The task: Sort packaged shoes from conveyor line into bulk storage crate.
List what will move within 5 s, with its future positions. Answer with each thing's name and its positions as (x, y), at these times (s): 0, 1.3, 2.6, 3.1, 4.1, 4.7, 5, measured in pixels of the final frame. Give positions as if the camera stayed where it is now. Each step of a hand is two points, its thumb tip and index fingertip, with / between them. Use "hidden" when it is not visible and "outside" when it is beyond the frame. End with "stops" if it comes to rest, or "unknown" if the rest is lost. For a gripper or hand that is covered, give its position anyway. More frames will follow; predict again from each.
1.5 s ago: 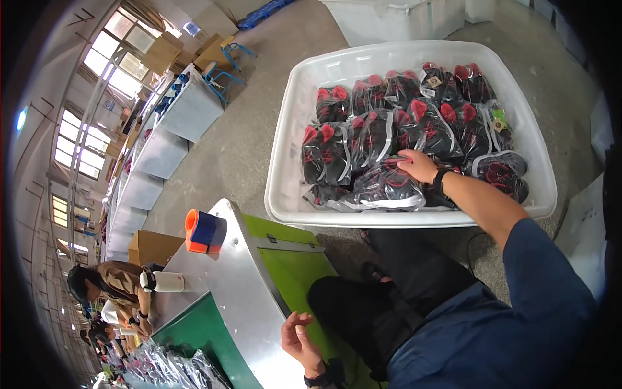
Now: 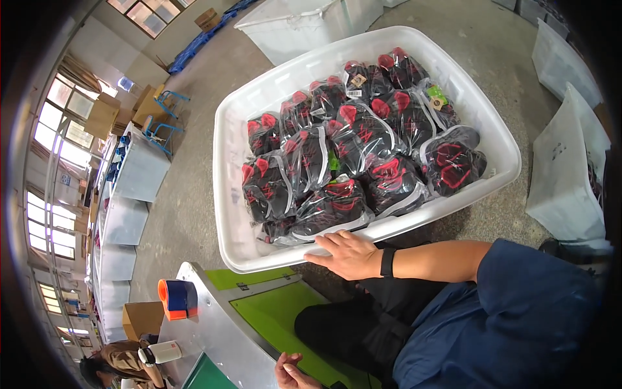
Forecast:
bagged pair of black and red shoes: hidden hidden outside outside (286, 364) (311, 292) (248, 132)
left hand: (285, 364)/(288, 354) (284, 367)/(287, 356) outside outside outside (294, 384)/(286, 368) (302, 377)/(296, 367)
right hand: (330, 264)/(308, 254) (301, 269)/(284, 249) (317, 253)/(288, 235) (315, 252)/(286, 234) (294, 330)/(279, 312) (315, 266)/(311, 271) (266, 111)/(274, 108)

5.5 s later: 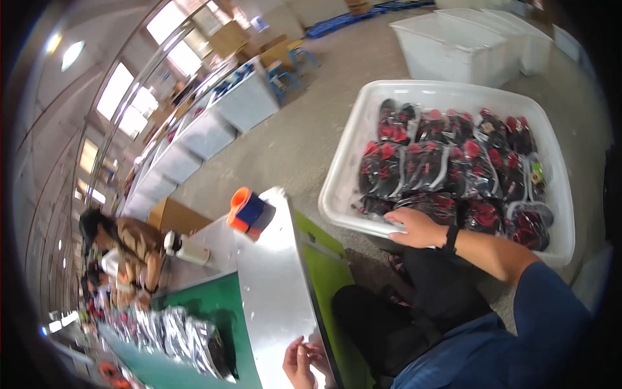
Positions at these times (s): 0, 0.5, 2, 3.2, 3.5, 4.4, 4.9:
bagged pair of black and red shoes: (209, 348) (210, 341) (275, 367) (386, 272) (425, 127) (435, 121) (435, 121)
bagged pair of black and red shoes: (178, 334) (178, 334) (178, 334) (178, 334) (178, 334) (178, 334) (206, 323)
left hand: (302, 347)/(300, 337) (218, 346)/(209, 347) outside (323, 336)/(324, 314) (307, 338)/(316, 319) (230, 343)/(226, 338) (226, 330)/(207, 335)
right hand: (392, 237)/(388, 217) (400, 242)/(392, 220) (404, 244)/(395, 220) (424, 243)/(408, 240) (470, 121)/(460, 120) (393, 242)/(387, 220) (393, 239)/(388, 218)

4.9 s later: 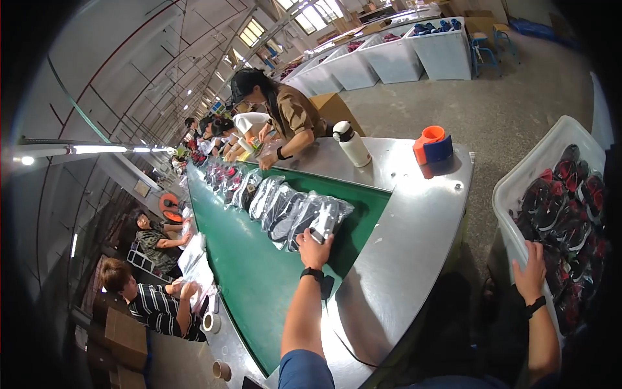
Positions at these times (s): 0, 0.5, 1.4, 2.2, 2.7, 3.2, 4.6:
bagged pair of black and red shoes: (321, 219) (355, 240) (415, 276) (486, 302) hidden hidden hidden
left hand: (330, 236)/(307, 229) (343, 267)/(359, 259) (355, 265)/(377, 252) (380, 268)/(414, 261) (381, 270)/(412, 260) (379, 270)/(408, 262) (350, 250)/(322, 235)
right hand: (519, 264)/(529, 243) (517, 266)/(527, 243) (514, 260)/(521, 247) (533, 294)/(523, 281) unknown

